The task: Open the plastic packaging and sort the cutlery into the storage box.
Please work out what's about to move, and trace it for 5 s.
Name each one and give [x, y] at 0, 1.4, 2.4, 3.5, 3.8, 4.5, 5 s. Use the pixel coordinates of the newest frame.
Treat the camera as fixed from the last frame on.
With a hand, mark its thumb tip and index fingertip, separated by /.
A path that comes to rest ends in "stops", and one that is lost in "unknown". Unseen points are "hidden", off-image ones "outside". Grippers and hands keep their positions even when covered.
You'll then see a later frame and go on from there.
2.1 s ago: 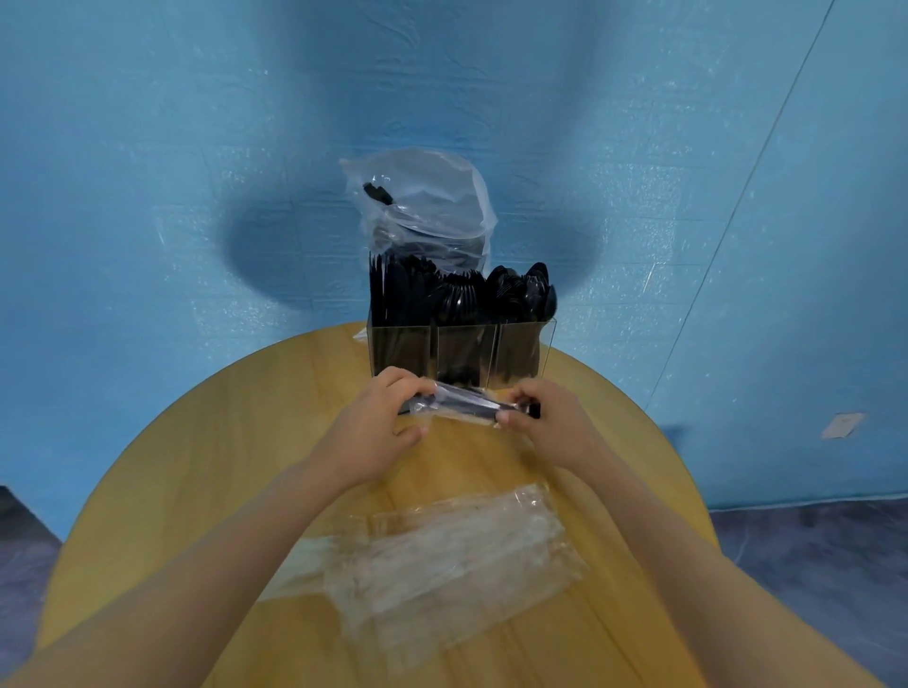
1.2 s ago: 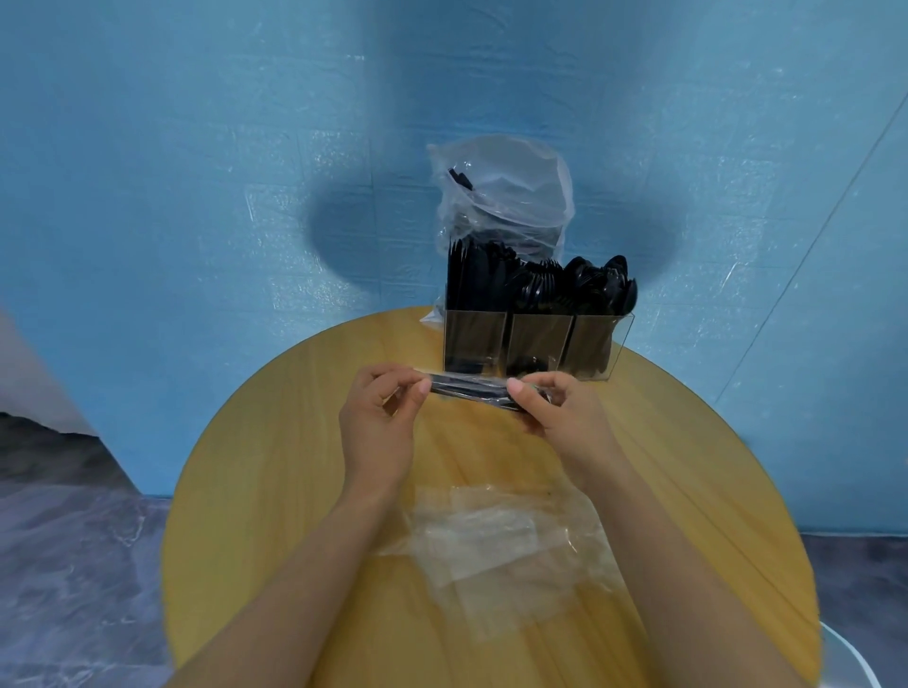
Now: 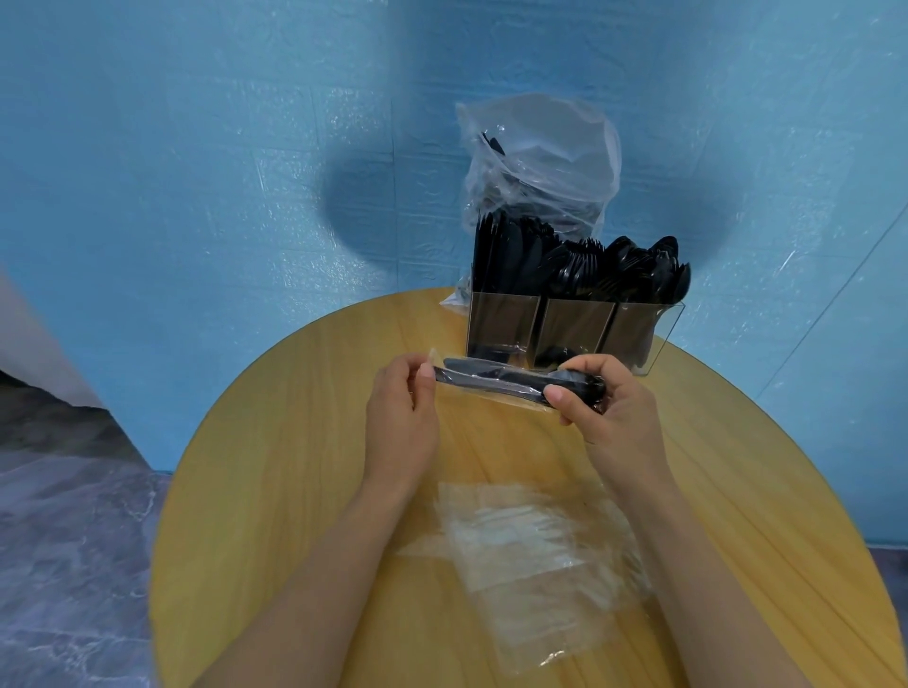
clear plastic cutlery wrapper: [499, 382] [529, 381] [549, 506] stops
black plastic knife: [497, 369] [513, 386] [505, 341] [584, 279] [588, 212] [521, 242] hidden
black plastic fork: [511, 383] [513, 393] [524, 324] [492, 287] [459, 274] [467, 286] [631, 263]
black plastic spoon: [511, 384] [512, 396] [524, 329] [494, 283] [457, 276] [467, 284] [522, 283]
left hand: [427, 358]/[438, 359] [458, 390]/[459, 380] [440, 334]/[449, 328] [476, 304]/[490, 341] [444, 299]/[454, 335] [457, 309]/[470, 331] [509, 307]/[511, 334]
right hand: [545, 387]/[557, 374] [609, 369]/[617, 372] [666, 386]/[650, 378] [658, 231]/[638, 234] [657, 177]/[646, 176] [519, 232]/[523, 220] [677, 234]/[691, 232]

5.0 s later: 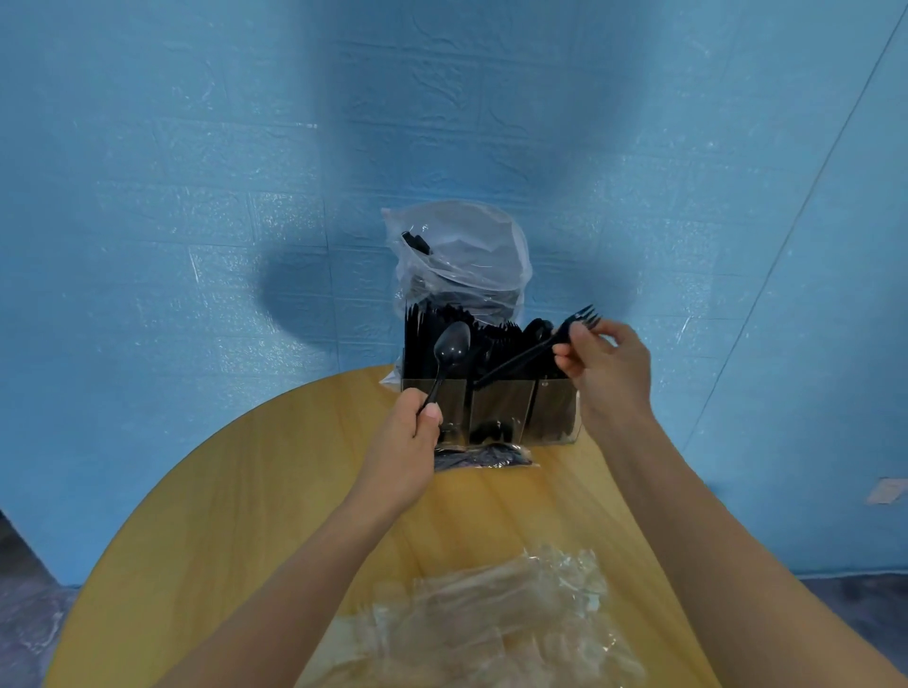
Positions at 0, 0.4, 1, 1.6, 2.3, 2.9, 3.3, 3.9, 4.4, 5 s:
clear plastic cutlery wrapper: [480, 457] [480, 457] [480, 457] [480, 457] [480, 457] [480, 457] [464, 473] [423, 482] stops
black plastic fork: [539, 348] [549, 334] [518, 350] hidden hidden hidden hidden hidden hidden hidden
black plastic spoon: [441, 373] [458, 377] [474, 376] [643, 341] [579, 358] hidden hidden hidden hidden hidden
left hand: [431, 397]/[434, 422] [446, 401]/[449, 428] [463, 401]/[464, 427] [545, 405]/[552, 364] [538, 413]/[560, 367] [510, 432]/[523, 390] [428, 468]/[436, 437] [388, 464]/[400, 453] [394, 470]/[400, 451] [370, 454]/[384, 440]
right hand: [574, 322]/[584, 321] [570, 310]/[580, 285] [520, 343]/[514, 322] [686, 318]/[695, 309] [585, 352]/[589, 344] [549, 408]/[542, 398] [504, 468]/[489, 441] [477, 456]/[470, 452] [476, 443]/[469, 451] [480, 456]/[477, 445]

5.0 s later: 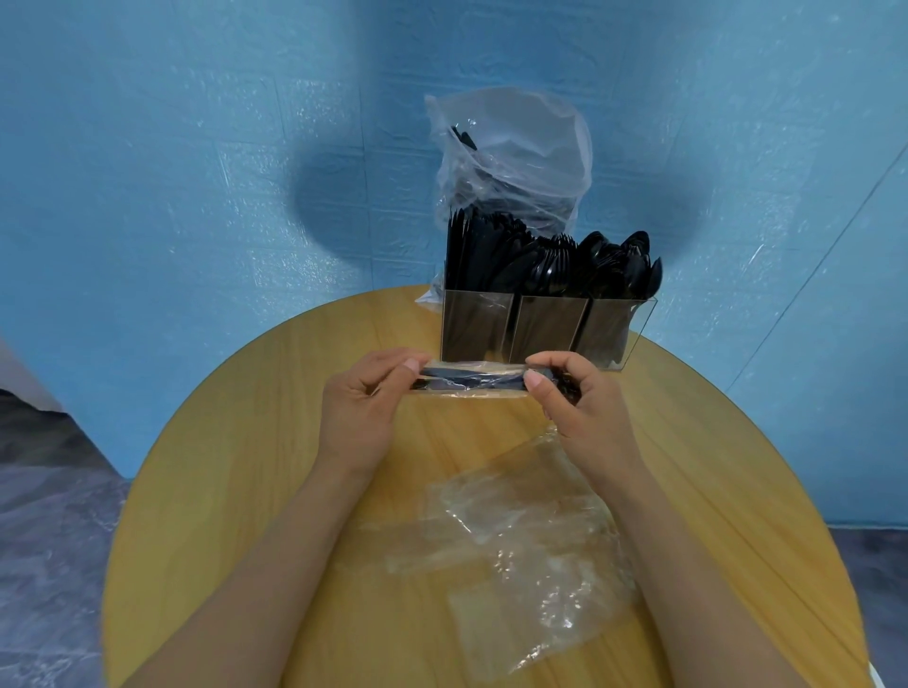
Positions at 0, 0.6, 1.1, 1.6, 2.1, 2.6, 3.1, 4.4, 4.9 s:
clear plastic cutlery wrapper: [475, 377] [472, 371] [481, 365] [485, 367] [484, 372] [483, 372] [488, 374] [553, 360] [522, 447]
black plastic knife: hidden [479, 364] [481, 357] [482, 358] [484, 365] [478, 365] [480, 370] [431, 354] [457, 310]
black plastic fork: hidden [486, 373] [491, 371] [491, 371] [491, 372] [483, 371] [483, 376] [437, 351] [468, 302]
black plastic spoon: hidden [486, 376] [491, 374] [491, 374] [491, 375] [483, 374] [484, 378] [437, 351] [474, 300]
left hand: [412, 363]/[427, 349] [367, 354]/[380, 358] [385, 366]/[362, 346] [401, 365]/[417, 358] [405, 367]/[423, 351] [410, 363]/[407, 357] [411, 368]/[413, 362] [371, 348]/[372, 338] [384, 310]/[384, 299]
right hand: [527, 372]/[525, 362] [525, 372]/[529, 352] [538, 368]/[540, 344] [538, 369]/[540, 345] [550, 367]/[545, 342] [541, 368]/[559, 347] [555, 371]/[564, 369] [644, 372]/[645, 373] [600, 385]/[604, 377]

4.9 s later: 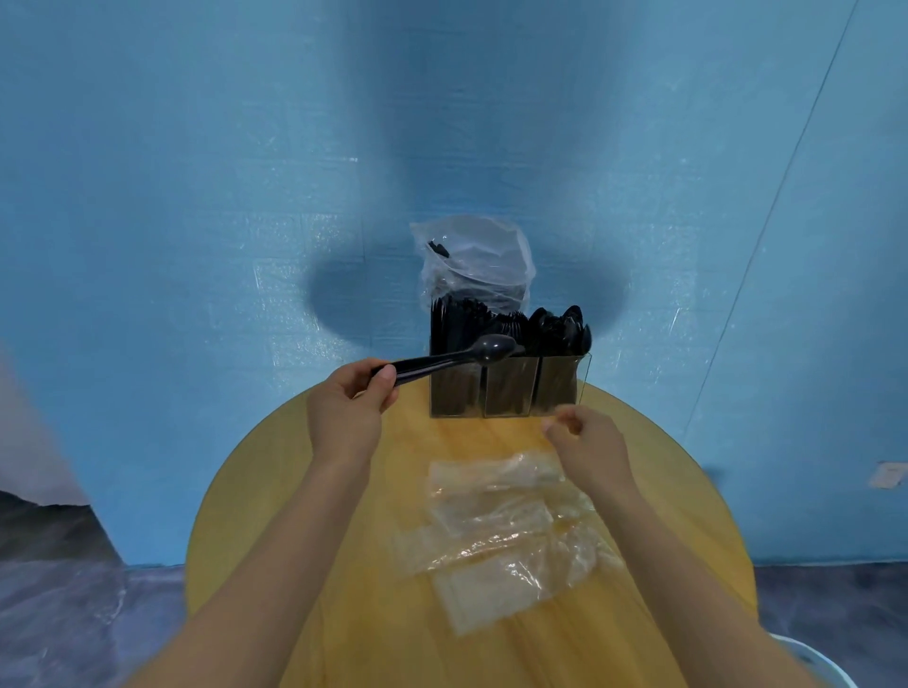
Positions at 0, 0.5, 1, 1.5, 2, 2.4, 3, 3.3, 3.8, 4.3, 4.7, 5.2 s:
black plastic knife: [437, 366] [498, 397] [479, 367] [473, 350] [498, 308] [470, 321] hidden hidden hidden hidden hidden hidden
black plastic fork: [444, 360] [499, 396] [479, 362] [444, 345] [413, 337] [426, 332] [484, 345] [552, 320] [530, 333] hidden hidden hidden
black plastic spoon: [448, 359] [499, 392] [481, 358] [444, 340] [410, 332] [424, 328] [472, 342] [473, 344] [477, 343] [508, 350] [601, 334] [592, 322]
left hand: [389, 369]/[389, 361] [467, 400]/[470, 404] [467, 381]/[472, 402] [431, 361]/[442, 382] [400, 351]/[415, 359] [417, 347]/[432, 357] [462, 360]/[477, 372] [465, 361]/[479, 373] [468, 363]/[481, 377] [499, 366]/[510, 380] [545, 363]/[549, 348] [548, 378]/[559, 341]
right hand: [545, 416]/[549, 411] [523, 344]/[534, 344] [512, 329]/[494, 330] [516, 314]/[502, 313] [538, 274]/[531, 276] [471, 311]/[474, 307] [511, 324]/[504, 319] [591, 299]/[591, 293] [539, 319]/[539, 302] [524, 313]/[517, 305] [631, 300]/[634, 291] [599, 298]/[606, 288]

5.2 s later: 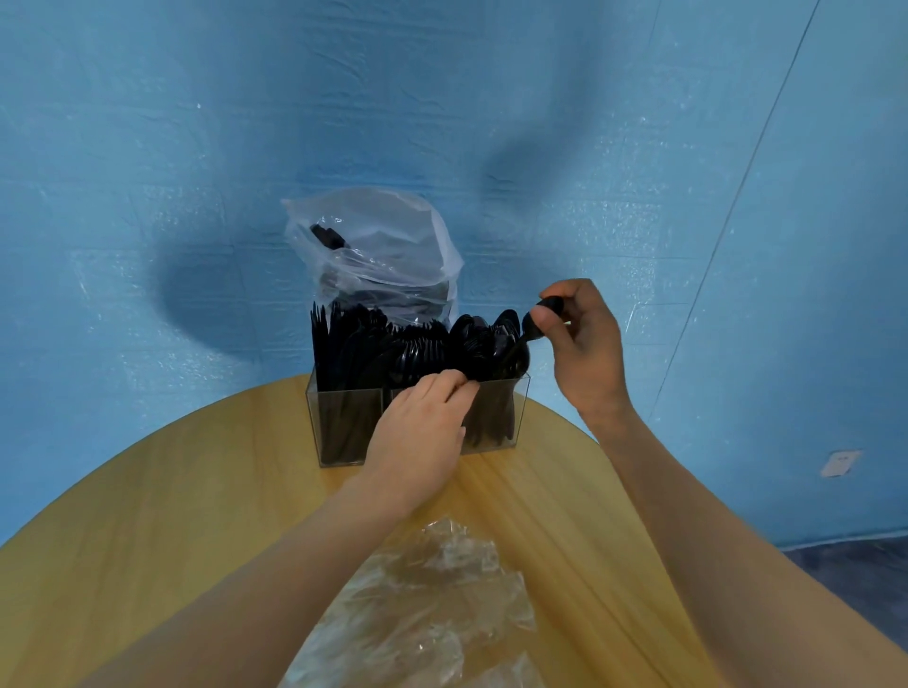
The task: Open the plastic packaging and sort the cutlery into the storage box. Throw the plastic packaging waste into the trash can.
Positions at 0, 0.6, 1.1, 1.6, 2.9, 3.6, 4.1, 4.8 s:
bunch of empty clear wrappers: [414, 628] [414, 628] [414, 628] [403, 636] [419, 614] [762, 683] outside outside
black plastic spoon: [525, 340] [505, 360] hidden hidden hidden hidden hidden hidden
left hand: [470, 414]/[485, 362] [466, 418]/[482, 362] [423, 513]/[418, 454] outside/[359, 565] [378, 620]/[399, 626] outside outside outside
right hand: [534, 305]/[542, 293] [501, 358]/[504, 347] [441, 465]/[442, 445] outside/[382, 568] [402, 666]/outside outside outside outside

